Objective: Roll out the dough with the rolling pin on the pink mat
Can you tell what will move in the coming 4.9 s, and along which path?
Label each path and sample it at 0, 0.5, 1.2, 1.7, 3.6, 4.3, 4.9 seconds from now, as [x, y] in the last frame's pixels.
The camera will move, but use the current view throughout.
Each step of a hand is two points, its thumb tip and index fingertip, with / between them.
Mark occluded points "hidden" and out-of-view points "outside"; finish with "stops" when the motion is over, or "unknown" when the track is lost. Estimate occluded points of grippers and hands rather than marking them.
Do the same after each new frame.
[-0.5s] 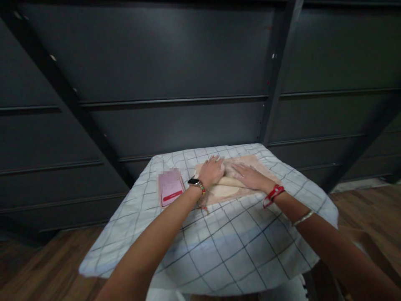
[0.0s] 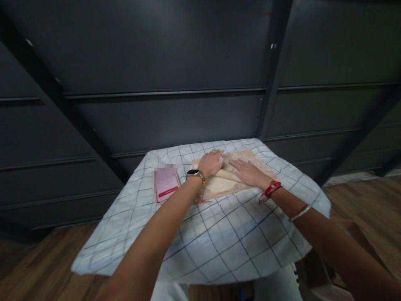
wooden rolling pin: [226, 175] [227, 172] [225, 172] [226, 171] [231, 170] [227, 165] [229, 167]
left hand: [221, 159]/[223, 153] [222, 155]/[223, 149] [223, 159]/[226, 153] [227, 156]/[228, 154] [228, 160]/[223, 153] [219, 149]/[215, 148] [222, 153]/[219, 149]
right hand: [231, 172]/[228, 163] [232, 171]/[229, 164] [229, 184]/[227, 168] [232, 179]/[230, 167] [236, 158]/[230, 154] [231, 155]/[230, 150] [234, 156]/[230, 154]

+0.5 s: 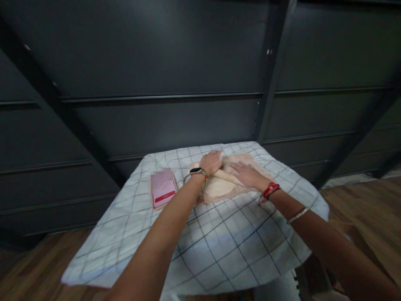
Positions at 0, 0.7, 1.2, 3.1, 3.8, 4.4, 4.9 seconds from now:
left hand: [220, 159]/[221, 153] [221, 162]/[224, 157] [224, 160]/[226, 158] [225, 164]/[221, 157] [216, 153]/[213, 151] [220, 157]/[217, 153] [222, 160]/[218, 157]
right hand: [229, 175]/[227, 168] [227, 189]/[225, 172] [230, 183]/[227, 171] [234, 162]/[228, 158] [229, 159]/[228, 154] [232, 160]/[228, 157] [234, 163]/[229, 162]

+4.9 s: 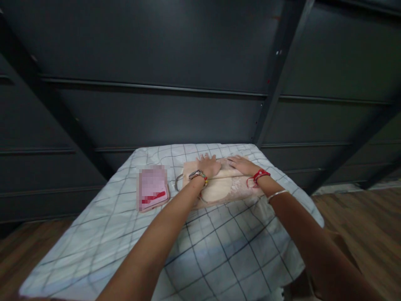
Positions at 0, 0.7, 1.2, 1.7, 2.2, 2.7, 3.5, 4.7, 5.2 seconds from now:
wooden rolling pin: [225, 173] [225, 170] [227, 174] [225, 182] [220, 174] [222, 179] stops
right hand: [232, 166]/[227, 164] [231, 160]/[229, 158] [231, 172]/[231, 165] [238, 180]/[235, 176] [228, 166]/[226, 159] [229, 170]/[223, 164] [226, 171]/[219, 164] stops

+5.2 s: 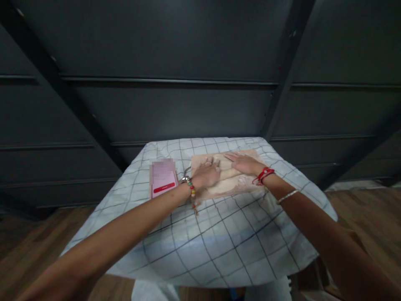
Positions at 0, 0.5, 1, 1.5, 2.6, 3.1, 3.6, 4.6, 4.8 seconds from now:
wooden rolling pin: [228, 173] [232, 177] [229, 174] [233, 179] [234, 175] [236, 177] [240, 181] [234, 192] [219, 174]
left hand: [220, 168]/[219, 163] [222, 169]/[223, 160] [222, 170]/[220, 161] [227, 173]/[225, 163] unknown
right hand: [234, 166]/[225, 157] [235, 166]/[226, 159] [235, 167]/[226, 160] [235, 168]/[226, 161] [238, 165]/[229, 158] [238, 167]/[230, 158] [237, 168]/[228, 158] [252, 196]/[245, 184] [237, 182]/[231, 170]

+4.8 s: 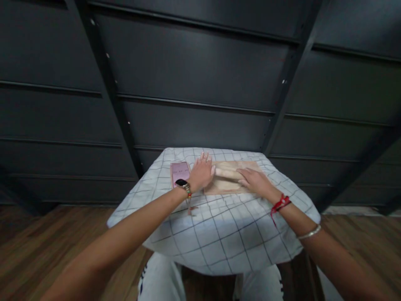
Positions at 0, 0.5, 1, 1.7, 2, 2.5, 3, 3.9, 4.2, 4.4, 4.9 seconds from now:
wooden rolling pin: [227, 174] [227, 174] [226, 177] [225, 180] [225, 182] [223, 184] [220, 185] [222, 176] [220, 178] [220, 179] [216, 182]
left hand: [215, 169]/[212, 159] [216, 167]/[216, 160] [217, 169]/[219, 163] [217, 173]/[218, 167] [218, 172]/[220, 163] [217, 174]/[219, 168] [217, 178]/[220, 167] [218, 167]/[221, 157] [216, 170]/[221, 161] [215, 171]/[220, 162] [213, 172]/[218, 164]
right hand: [240, 181]/[236, 172] [231, 165]/[227, 162] [234, 171]/[229, 164] [234, 174]/[227, 167] [233, 176]/[226, 169] [233, 179]/[226, 169] [228, 190]/[226, 183] [227, 173]/[223, 168] [226, 179]/[223, 175] [225, 184]/[222, 177] [224, 192]/[218, 181]

